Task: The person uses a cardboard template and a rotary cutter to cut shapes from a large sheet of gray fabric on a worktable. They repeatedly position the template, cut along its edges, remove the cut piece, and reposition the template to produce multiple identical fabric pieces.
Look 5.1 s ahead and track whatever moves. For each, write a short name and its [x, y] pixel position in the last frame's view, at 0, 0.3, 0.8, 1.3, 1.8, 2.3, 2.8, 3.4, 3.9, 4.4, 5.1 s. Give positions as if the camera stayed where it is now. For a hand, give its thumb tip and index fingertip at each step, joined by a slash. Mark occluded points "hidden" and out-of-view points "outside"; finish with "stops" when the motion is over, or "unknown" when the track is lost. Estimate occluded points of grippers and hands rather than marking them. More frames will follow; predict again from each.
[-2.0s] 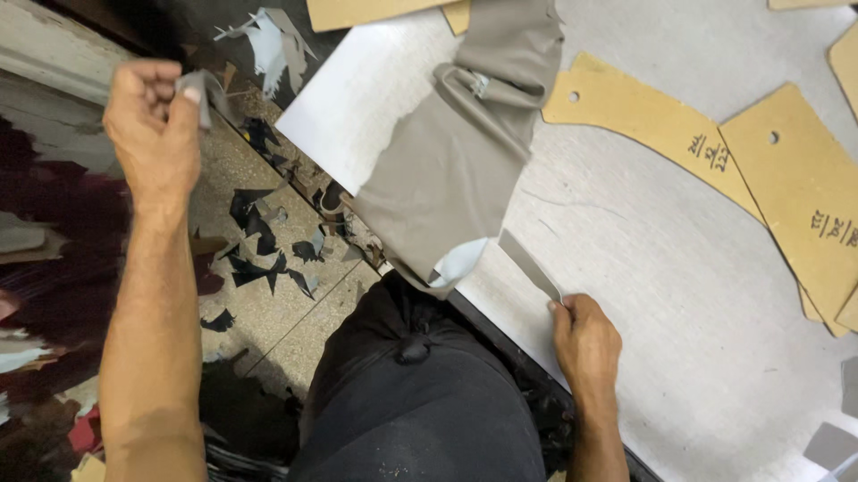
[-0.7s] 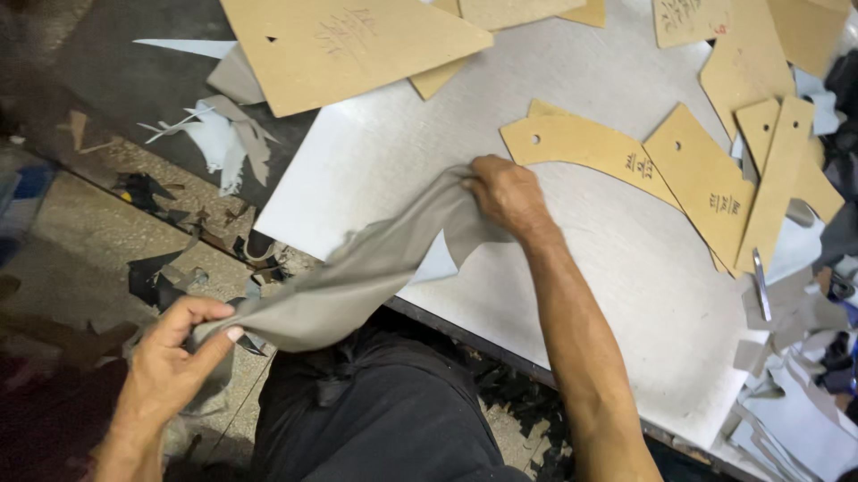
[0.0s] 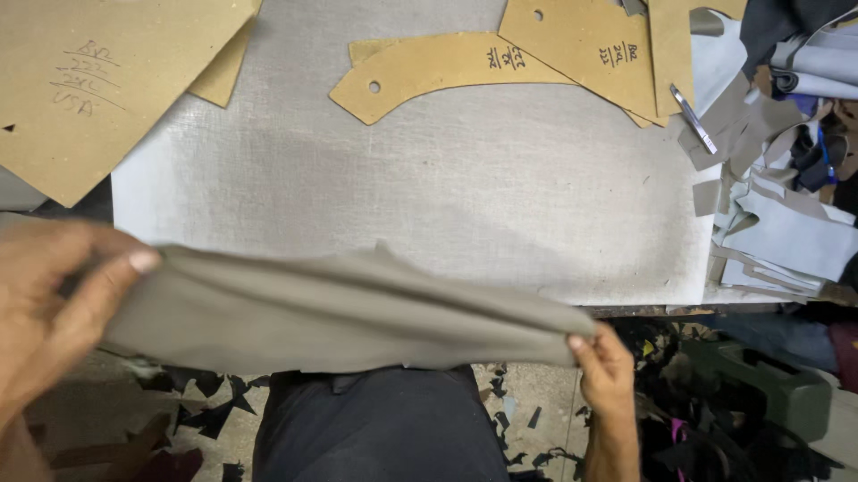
large gray fabric piece: [349, 311] [363, 190] [370, 198] [389, 203] [389, 203] [374, 204] [364, 215] [391, 212] [384, 204] [393, 203] [389, 199]
left hand: [162, 262]/[154, 257] [338, 165]/[312, 98] [347, 197]/[290, 152] [551, 224]/[522, 170] [562, 251]/[559, 197] [480, 267]/[468, 223] [461, 271]/[459, 234] [497, 246]/[498, 193] [580, 317]/[606, 269] [539, 207]/[539, 158] [557, 276]/[562, 221]
right hand: [578, 344]/[571, 332] [626, 207]/[646, 178] [602, 226]/[616, 229] [650, 248]/[653, 246] [641, 206]/[640, 201] [549, 318]/[549, 321] [556, 304]/[548, 302] [630, 207]/[625, 195] [640, 193]/[647, 182] [565, 241]/[568, 214] [577, 198]/[600, 153]

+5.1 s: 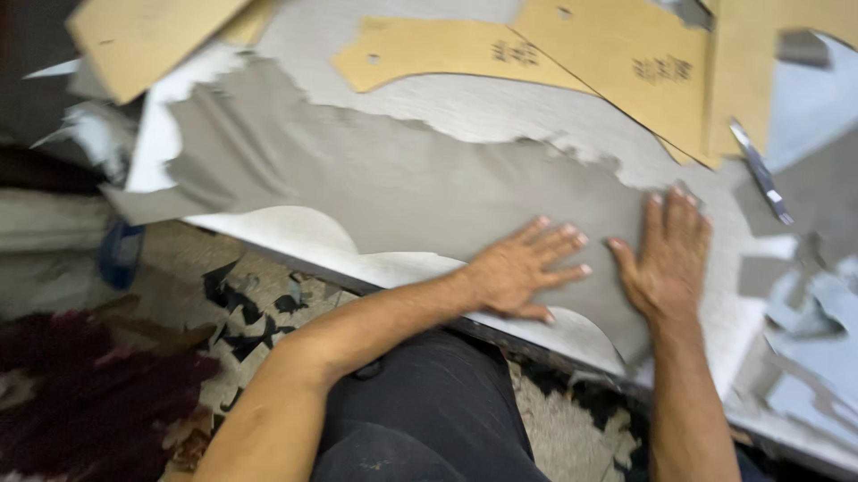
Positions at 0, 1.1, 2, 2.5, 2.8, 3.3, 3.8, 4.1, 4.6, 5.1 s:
large gray fabric piece: [409, 187] [413, 194] [441, 183] [421, 203] [416, 207] [407, 210] [408, 201] [408, 204] [412, 206] [404, 204]
left hand: [552, 316]/[581, 258] [251, 196]/[229, 167] [319, 174]/[299, 126] [320, 183]/[302, 133] [312, 187]/[294, 136] [306, 160]/[278, 109] [394, 209]/[382, 148] [540, 284]/[554, 219] [562, 346]/[598, 285] [536, 367]/[582, 318]
right hand: [611, 239]/[656, 196] [365, 214]/[406, 157] [308, 205]/[313, 149] [582, 236]/[637, 202] [620, 239]/[678, 211] [731, 290]/[736, 249] [751, 302]/[713, 254] [692, 280]/[694, 249] [701, 284]/[699, 255] [693, 277]/[700, 254]

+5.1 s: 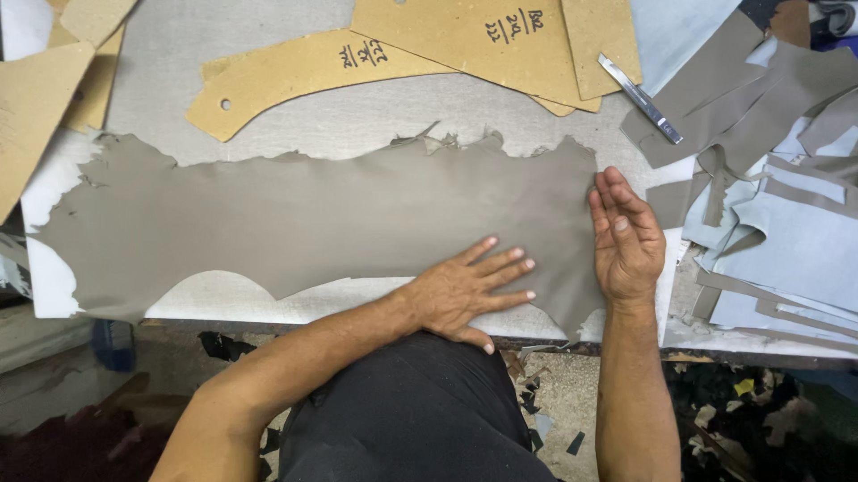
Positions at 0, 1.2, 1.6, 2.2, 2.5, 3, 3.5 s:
large gray fabric piece: [328, 221] [357, 217] stops
rounded rectangular cardboard template: outside outside outside [99, 52] [169, 93] [315, 224] [374, 275]
left hand: [493, 346]/[528, 285] [2, 31]/outside [4, 55]/outside [92, 93]/[81, 72] [185, 186]/[178, 164] [326, 293]/[326, 270] [320, 250]/[323, 248]
right hand: [615, 218]/[616, 193] [488, 284]/[489, 270] [475, 327]/[479, 315] [451, 348]/[450, 335] [461, 278]/[495, 234] [480, 308]/[481, 273] [555, 323]/[559, 293]

